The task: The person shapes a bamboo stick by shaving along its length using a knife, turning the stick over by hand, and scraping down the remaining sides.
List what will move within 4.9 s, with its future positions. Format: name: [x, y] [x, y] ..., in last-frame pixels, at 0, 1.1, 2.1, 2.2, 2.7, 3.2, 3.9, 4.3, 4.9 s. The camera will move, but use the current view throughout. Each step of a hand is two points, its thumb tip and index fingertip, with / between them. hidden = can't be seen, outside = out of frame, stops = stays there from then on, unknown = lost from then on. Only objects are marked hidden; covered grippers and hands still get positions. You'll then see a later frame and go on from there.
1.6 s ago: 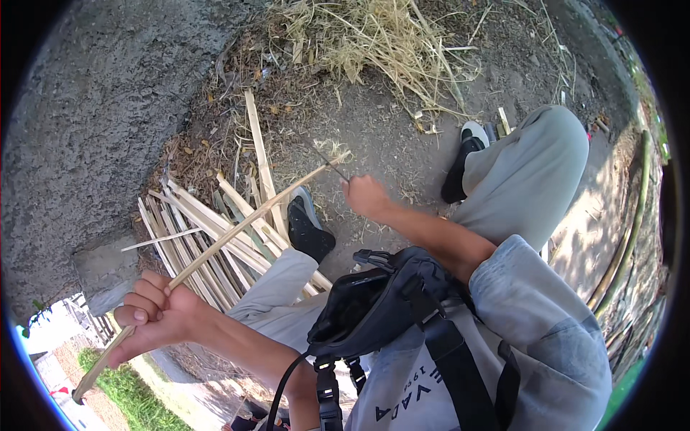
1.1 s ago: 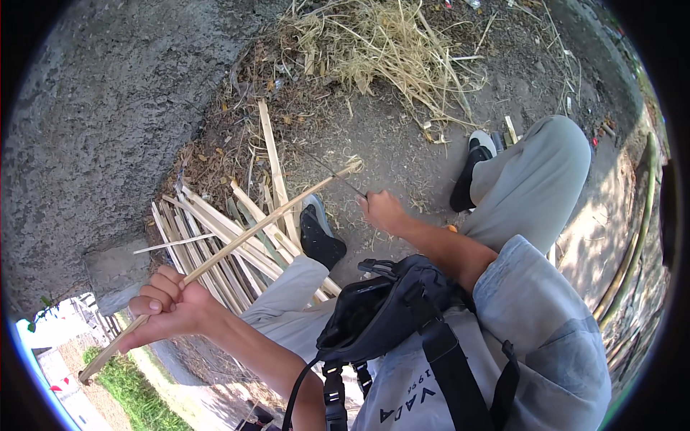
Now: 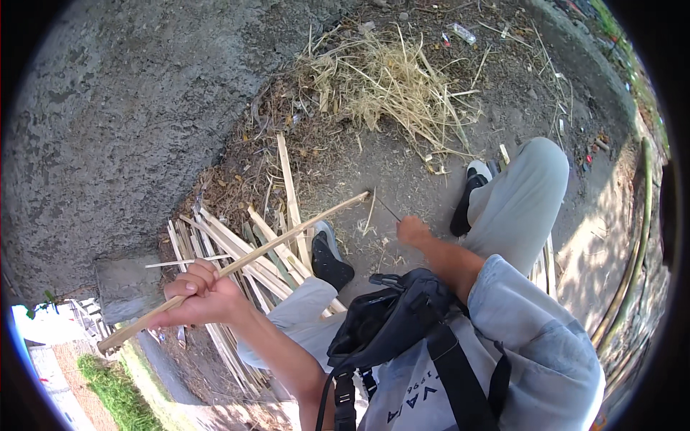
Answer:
long flat bamboo strip: [246, 260] [242, 148] [358, 80] [356, 74] [358, 64] [370, 67] [369, 61] [367, 59] [418, 82]
long knife with wooden handle: [390, 211] [331, 109] [391, 75] [390, 74] [402, 71] [403, 75] [411, 78] [411, 78] [441, 79]
left hand: [149, 329]/[190, 295] [108, 163]/[190, 118] [143, 233]/[168, 144] [129, 256]/[151, 156] unknown
right hand: [397, 219]/[405, 223] [335, 177]/[355, 159] [355, 110]/[374, 112] [354, 109]/[374, 110] [362, 103]/[382, 103] [366, 100]/[384, 104] [372, 103]/[391, 106] [368, 98]/[390, 104] [440, 50]/[432, 63]

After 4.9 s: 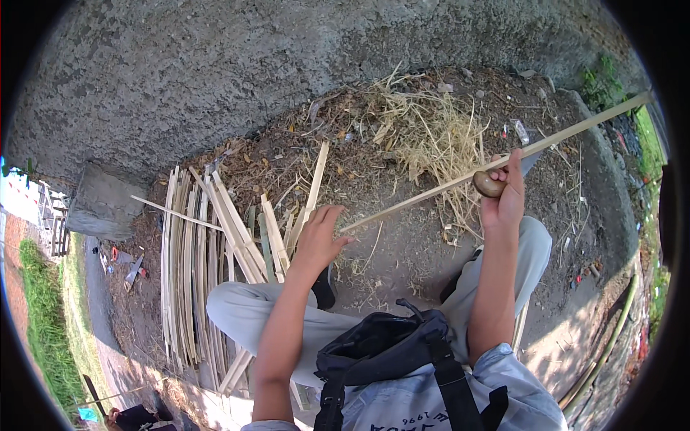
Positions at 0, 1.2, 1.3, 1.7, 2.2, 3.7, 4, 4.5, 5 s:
long flat bamboo strip: [491, 166] [465, 185] [465, 184] [467, 186] [457, 192] [476, 192] [477, 192] [472, 193] [468, 199]
long knife with wooden handle: [509, 172] [511, 186] [511, 187] [514, 188] stops
left hand: [349, 237]/[341, 205] [329, 214]/[327, 208] [328, 212]/[328, 209] [320, 206]/[322, 206] [290, 204]/[294, 207] [344, 218]/[348, 215] [343, 216]/[342, 217] [326, 212]/[322, 213] [282, 193]/[280, 191]
right hand: [519, 149]/[508, 156] [534, 163]/[523, 170] [534, 163]/[523, 170] [538, 167]/[526, 175] [535, 168]/[523, 173] [537, 173]/[526, 180] [531, 173]/[525, 176] stops

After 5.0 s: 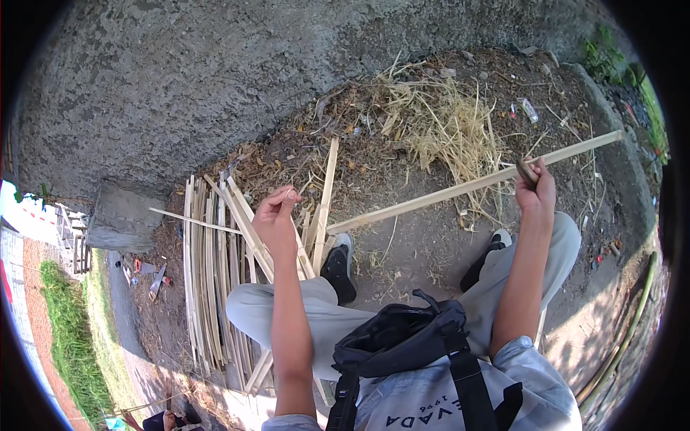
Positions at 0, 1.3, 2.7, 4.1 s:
long flat bamboo strip: [479, 183] [466, 176] [474, 172] [318, 191]
long knife with wooden handle: [527, 173] [534, 172] [525, 172] [413, 210]
left hand: [292, 191]/[289, 189] [320, 202]/[322, 208] [344, 223]/[338, 212] [229, 182]/[256, 173]
right hand: [540, 154]/[535, 156] [546, 159]/[543, 162] [542, 160]/[535, 160] [409, 193]/[406, 200]

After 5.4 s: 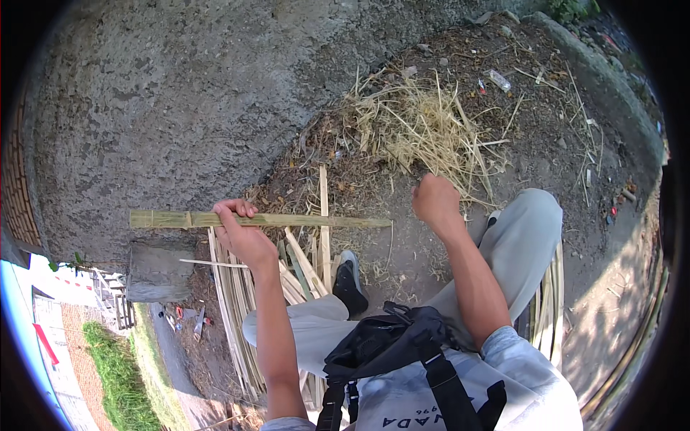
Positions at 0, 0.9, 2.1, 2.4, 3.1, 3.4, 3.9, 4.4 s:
long flat bamboo strip: [264, 220] [271, 255] [249, 272] [245, 274] [254, 272] [247, 266] [228, 262] [233, 262]
long knife with wooden handle: [423, 181] [380, 240] [404, 227] [395, 225] [381, 236] [379, 232] [388, 231] [352, 233]
left hand: [218, 200]/[233, 206] [194, 258]/[208, 271] [188, 291]/[201, 276] [184, 294]/[193, 279] [190, 281]/[206, 289] [186, 272]/[204, 280] [193, 253]/[207, 269] [192, 256]/[210, 271]
right hand: [424, 192]/[425, 189] [397, 247]/[408, 254] [409, 235]/[417, 247] [405, 226]/[407, 244] [387, 239]/[385, 250] [384, 237]/[382, 247] [391, 237]/[389, 247] [355, 241]/[357, 253]

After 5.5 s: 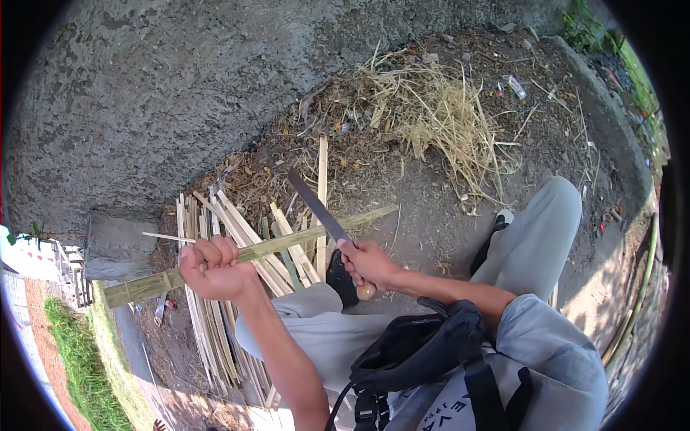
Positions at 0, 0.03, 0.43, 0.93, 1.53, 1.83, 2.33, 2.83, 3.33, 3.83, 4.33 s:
long flat bamboo strip: [259, 250] [258, 249] [259, 258] [267, 253] [266, 247] [262, 242] [267, 238] [271, 242] [282, 238] [279, 250] [273, 253]
long knife with wooden handle: [331, 226] [316, 230] [327, 229] [348, 214] [350, 216] [347, 220] [367, 217] [320, 223] [367, 210] [350, 212] [345, 222]
left hand: [184, 243]/[209, 268] [182, 246]/[207, 270] [181, 256]/[206, 279] [185, 253]/[208, 278] [182, 244]/[208, 268] [181, 239]/[207, 262] [193, 227]/[218, 254] [189, 234]/[215, 258] [200, 230]/[228, 257] [200, 244]/[224, 273] [195, 247]/[218, 273]
right hand: [345, 237]/[351, 255] [332, 245]/[341, 264] [338, 241]/[346, 261] [351, 225]/[358, 245] [355, 227]/[358, 246] [352, 234]/[357, 253] [359, 227]/[362, 243] [331, 238]/[343, 258] [364, 216]/[368, 234] [353, 224]/[362, 240] [348, 232]/[356, 251]

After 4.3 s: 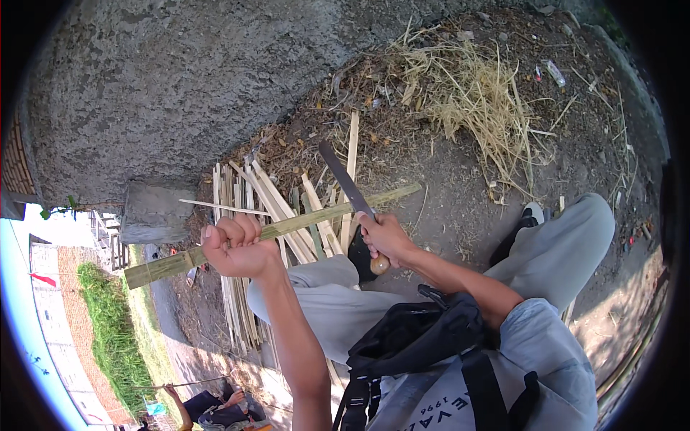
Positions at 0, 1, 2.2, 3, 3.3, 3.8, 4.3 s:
long flat bamboo strip: [276, 230] [281, 230] [284, 212] [269, 212] [250, 214] [228, 205] [263, 147]
long knife with wooden handle: [358, 201] [362, 198] [420, 194] [446, 183] [452, 179] [415, 168] [274, 103]
left hand: [207, 224]/[227, 246] [208, 225]/[230, 247] [193, 208]/[204, 229] [196, 210]/[204, 223] [192, 209]/[206, 219] [200, 194]/[202, 190] [245, 152]/[247, 124]
right hand: [360, 211]/[367, 230] [366, 209]/[370, 228] [424, 203]/[427, 218] [442, 195]/[443, 206] [447, 188]/[449, 199] [409, 194]/[422, 198] [304, 176]/[316, 159]

